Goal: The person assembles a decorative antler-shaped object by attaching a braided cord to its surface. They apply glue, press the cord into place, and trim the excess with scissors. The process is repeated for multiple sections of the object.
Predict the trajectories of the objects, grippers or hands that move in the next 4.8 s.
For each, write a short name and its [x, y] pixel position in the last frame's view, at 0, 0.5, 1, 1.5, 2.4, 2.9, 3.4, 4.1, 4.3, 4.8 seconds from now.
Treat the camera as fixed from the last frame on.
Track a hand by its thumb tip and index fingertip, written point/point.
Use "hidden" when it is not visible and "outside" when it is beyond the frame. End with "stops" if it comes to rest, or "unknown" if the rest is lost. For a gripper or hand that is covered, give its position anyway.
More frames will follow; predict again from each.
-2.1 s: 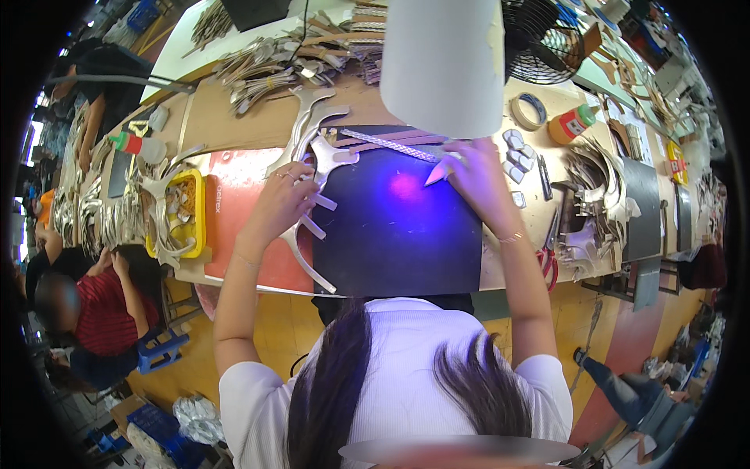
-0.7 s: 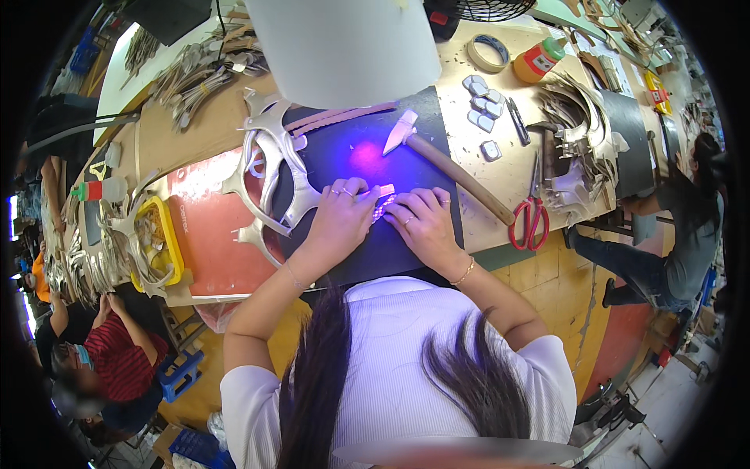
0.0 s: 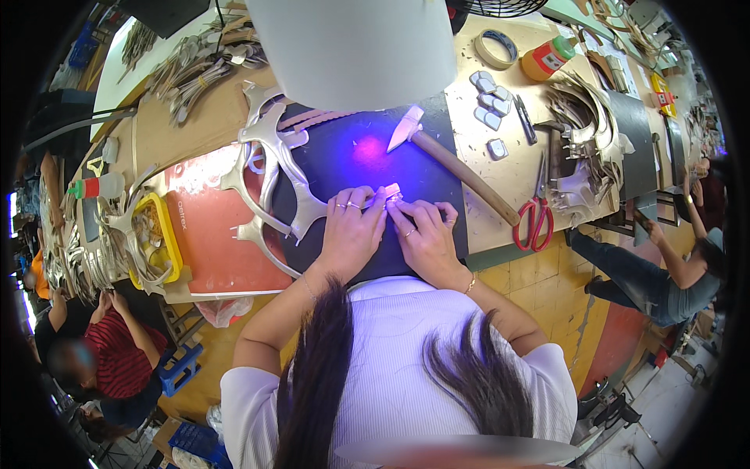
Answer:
silver braided strap: [388, 204] hidden hidden hidden [358, 228] stops
small silver leather tab: [497, 148] [497, 148] [497, 148] [497, 148] [493, 147] [459, 158] [397, 193] stops
left hand: [383, 215]/[383, 192] [383, 216]/[381, 196] [384, 213]/[383, 198] [387, 207]/[385, 194] stops
right hand: [402, 227]/[390, 205] [401, 228]/[391, 205] [403, 229]/[393, 205] [407, 225]/[402, 212] [496, 152]/[504, 148] [454, 168]/[460, 156] [409, 197]/[409, 189] [404, 193]/[402, 177] [404, 192]/[402, 179] [403, 194]/[400, 186]

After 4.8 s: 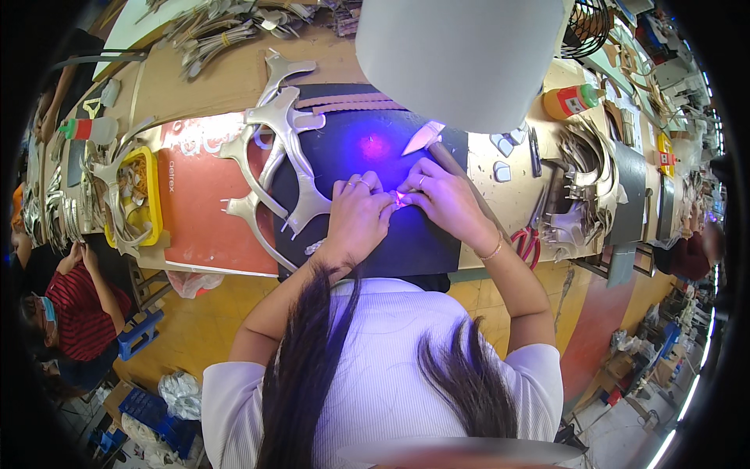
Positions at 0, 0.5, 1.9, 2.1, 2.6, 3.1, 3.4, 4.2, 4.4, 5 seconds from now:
wooden-handled hammer: [452, 165] [452, 165] [440, 213] [428, 213] [426, 212] [481, 204] [489, 205] [432, 209] [417, 218] [454, 222]
silver antler-shaped leather piece: [311, 202] [310, 202] [311, 200] [312, 200] [308, 198] [324, 197] [293, 149] [320, 157] [320, 158] [325, 162]
silver braided strap: [352, 225] [353, 225] [352, 224] [351, 224] [369, 216] [367, 195] [356, 95] [361, 158] [359, 158] [365, 169]
small silver leather tab: [403, 197] [407, 195] [406, 194] [408, 190] [413, 179] [421, 164] [413, 156] [402, 208] stops
left hand: [392, 208]/[390, 202] [391, 206]/[390, 200] [393, 204]/[390, 197] [393, 204]/[387, 197] [359, 205]/[372, 187] [298, 181]/[329, 161] [290, 180]/[300, 167] [312, 178]/[328, 162] [315, 178]/[331, 161] [326, 173]/[338, 164]
right hand: [406, 199]/[405, 190] [426, 190]/[414, 173] [433, 222]/[432, 185] [430, 215]/[427, 179] [424, 216]/[420, 182] [479, 204]/[477, 182] [485, 207]/[484, 184] [433, 219]/[424, 183] [426, 221]/[412, 186] [431, 221]/[426, 185]

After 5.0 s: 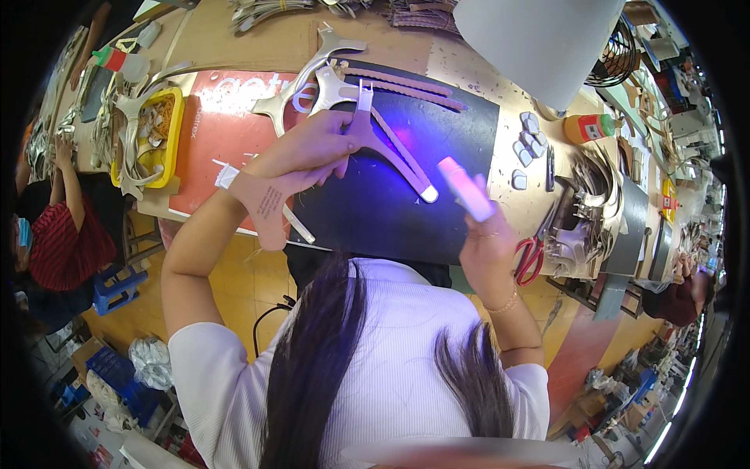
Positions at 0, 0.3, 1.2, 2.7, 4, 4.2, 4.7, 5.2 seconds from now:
wooden-handled hammer: [476, 211] [479, 218] [468, 216] [493, 191] stops
silver antler-shaped leather piece: [361, 134] [361, 133] [359, 140] [352, 212] [367, 245] [364, 216] [677, 240] [600, 216]
silver braided strap: [398, 148] [399, 148] [401, 151] [443, 218] [507, 252] [469, 234] [667, 233] [591, 241]
small silver leather tab: [429, 193] [429, 195] [431, 202] [510, 136] [507, 143] [533, 157] hidden hidden
left hand: [362, 144]/[372, 139] [358, 145]/[370, 140] [361, 150]/[369, 149] [335, 209]/[376, 208] [368, 239]/[414, 242] [371, 217]/[415, 218] [403, 196]/[451, 194] [357, 158]/[384, 139]
right hand: [452, 209]/[456, 171] [452, 215]/[456, 177] [449, 221]/[450, 188] [511, 164]/[520, 115] [521, 154]/[493, 119] [526, 171]/[523, 137] [715, 250]/[727, 246] [616, 251]/[618, 252]

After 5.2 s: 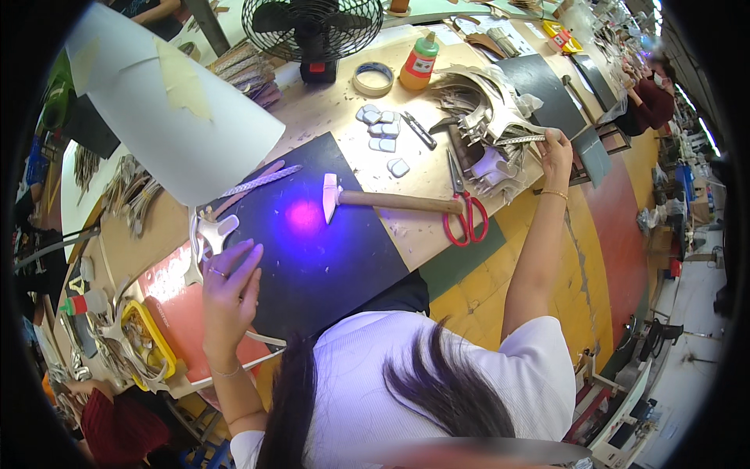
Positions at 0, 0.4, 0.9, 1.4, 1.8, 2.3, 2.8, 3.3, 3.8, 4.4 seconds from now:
silver antler-shaped leather piece: [193, 272] [195, 259] [198, 259] [194, 299] [258, 293] [253, 296] [258, 286] stops
silver braided strap: [260, 181] [260, 181] [260, 181] [261, 167] [294, 283] [310, 270] [310, 252] [312, 258] [308, 274] [298, 303]
left hand: [256, 273]/[258, 248] [207, 258]/[197, 242] [202, 245]/[188, 238] [176, 271]/[165, 271] [245, 274]/[230, 288] [306, 265]/[300, 250] [311, 253]/[308, 233] [322, 263]/[307, 238] [304, 266]/[307, 238] [310, 258]/[313, 235]
right hand: [548, 126]/[552, 124] [553, 116]/[574, 114] [346, 155]/[341, 147] [310, 165]/[312, 158] [342, 241]/[340, 236] [327, 257]/[329, 243] [321, 244]/[325, 235] [322, 253]/[323, 242] [330, 260]/[329, 252] [335, 262]/[333, 255]

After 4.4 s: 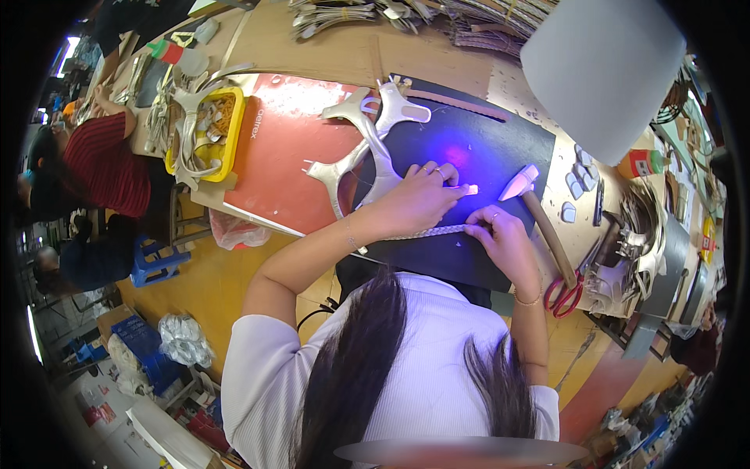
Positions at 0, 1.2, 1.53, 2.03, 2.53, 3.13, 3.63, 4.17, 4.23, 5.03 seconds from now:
silver braided strap: [416, 233] [419, 215] [420, 209] [419, 208] [421, 207] [423, 206] [420, 213] stops
small silver leather tab: [568, 212] [568, 212] [568, 212] [566, 211] [565, 210] [585, 199] [487, 215] [471, 208] stops
left hand: [450, 205]/[470, 191] [454, 208]/[463, 192] [455, 203]/[463, 190] [457, 200]/[458, 192] [457, 198]/[456, 192] [457, 200]/[458, 191] [455, 210]/[456, 200] stops
right hand: [469, 230]/[472, 223] [467, 207]/[476, 202] [468, 204]/[477, 199] [545, 205]/[550, 199] [562, 217]/[568, 212] [581, 209]/[585, 205] [485, 215]/[488, 208] [479, 212]/[480, 208] [479, 211]/[480, 207] [475, 206]/[478, 196]

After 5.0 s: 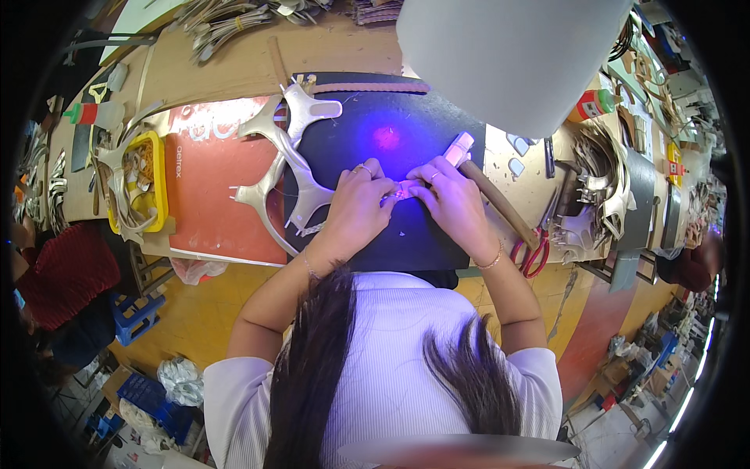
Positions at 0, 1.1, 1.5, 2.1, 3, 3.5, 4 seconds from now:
wooden-handled hammer: [496, 196] [496, 196] [492, 199] [447, 222] [431, 216] [462, 200] [435, 217]
right hand: [413, 189]/[413, 178] [415, 217]/[409, 187] [463, 171]/[467, 139] [443, 216]/[441, 185] [435, 204]/[431, 169] [447, 192]/[454, 151] [433, 210]/[427, 176]

